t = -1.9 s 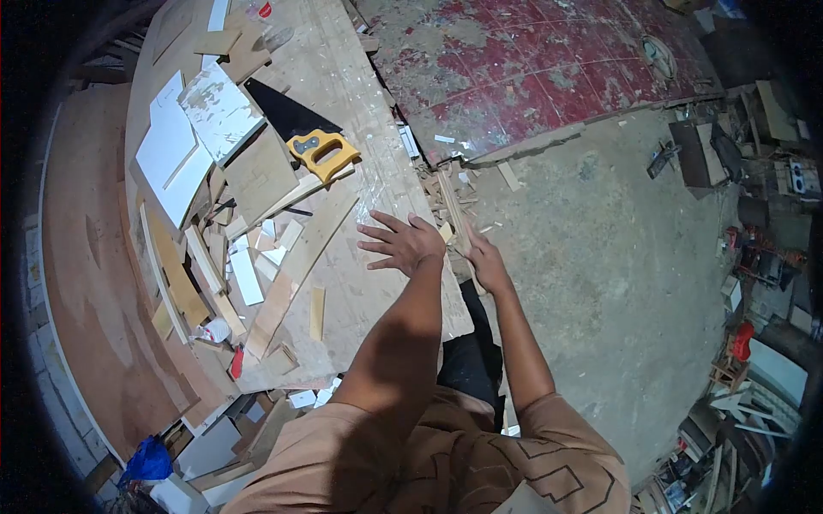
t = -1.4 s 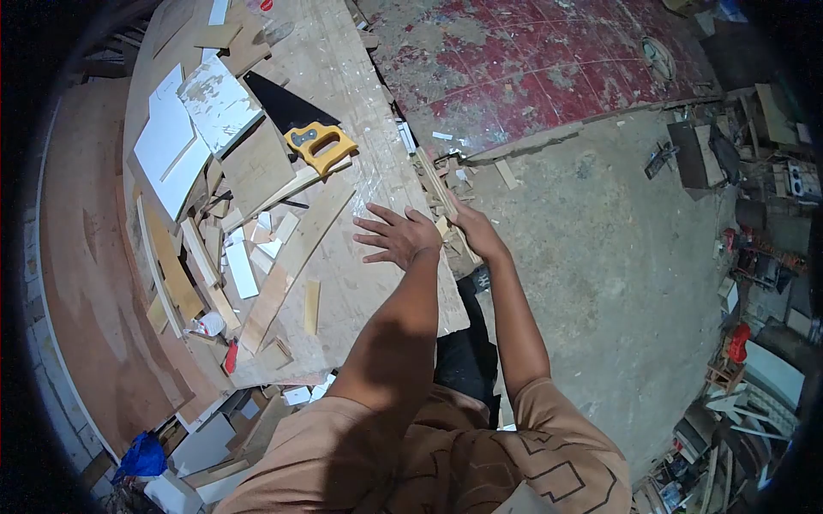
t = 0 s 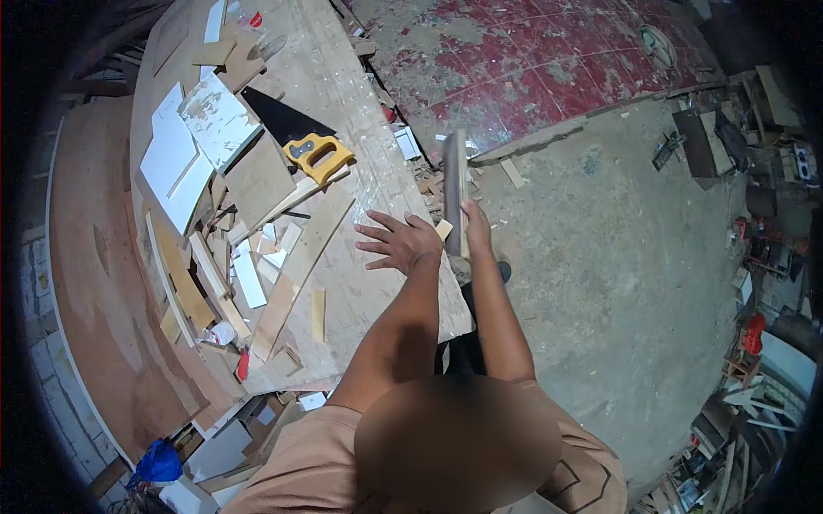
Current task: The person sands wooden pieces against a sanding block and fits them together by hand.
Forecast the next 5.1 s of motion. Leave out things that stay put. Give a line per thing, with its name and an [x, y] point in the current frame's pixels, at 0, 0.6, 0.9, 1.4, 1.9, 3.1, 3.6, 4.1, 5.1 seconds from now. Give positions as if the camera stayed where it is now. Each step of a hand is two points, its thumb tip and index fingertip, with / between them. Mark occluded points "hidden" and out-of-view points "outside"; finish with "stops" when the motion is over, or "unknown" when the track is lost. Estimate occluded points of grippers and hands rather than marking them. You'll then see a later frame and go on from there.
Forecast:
long wooden sanding block: [455, 193] [467, 183] [456, 201] [458, 193] [456, 214] [496, 258] [455, 223] [512, 256] [462, 236]
right hand: [465, 204]/[459, 198] [463, 191]/[470, 174] [462, 214]/[462, 196] [450, 214]/[464, 182] [457, 227]/[458, 210] [497, 274]/[494, 244] [458, 239]/[456, 209] [510, 273]/[513, 250] [465, 212]/[453, 221]

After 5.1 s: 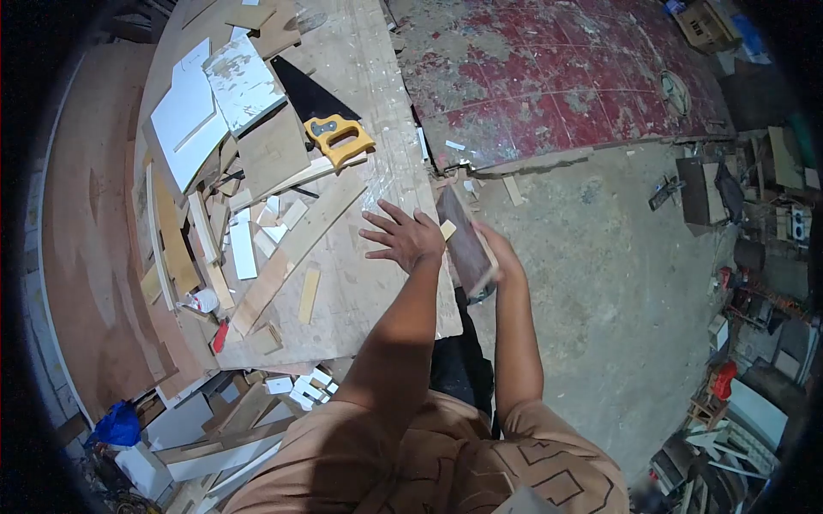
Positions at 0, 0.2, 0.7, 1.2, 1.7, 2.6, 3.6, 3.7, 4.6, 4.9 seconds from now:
long wooden sanding block: [467, 240] [463, 220] [461, 202] [476, 184] [476, 189] [456, 214] [464, 210] [462, 221] [477, 190] [474, 198]
right hand: [475, 218]/[460, 224] [467, 202]/[456, 209] [464, 193]/[456, 198] [474, 193]/[482, 177] [469, 200]/[484, 180] [453, 228]/[462, 202] [477, 213]/[468, 209] [471, 230]/[465, 212] [475, 200]/[484, 180] [473, 209]/[482, 187]

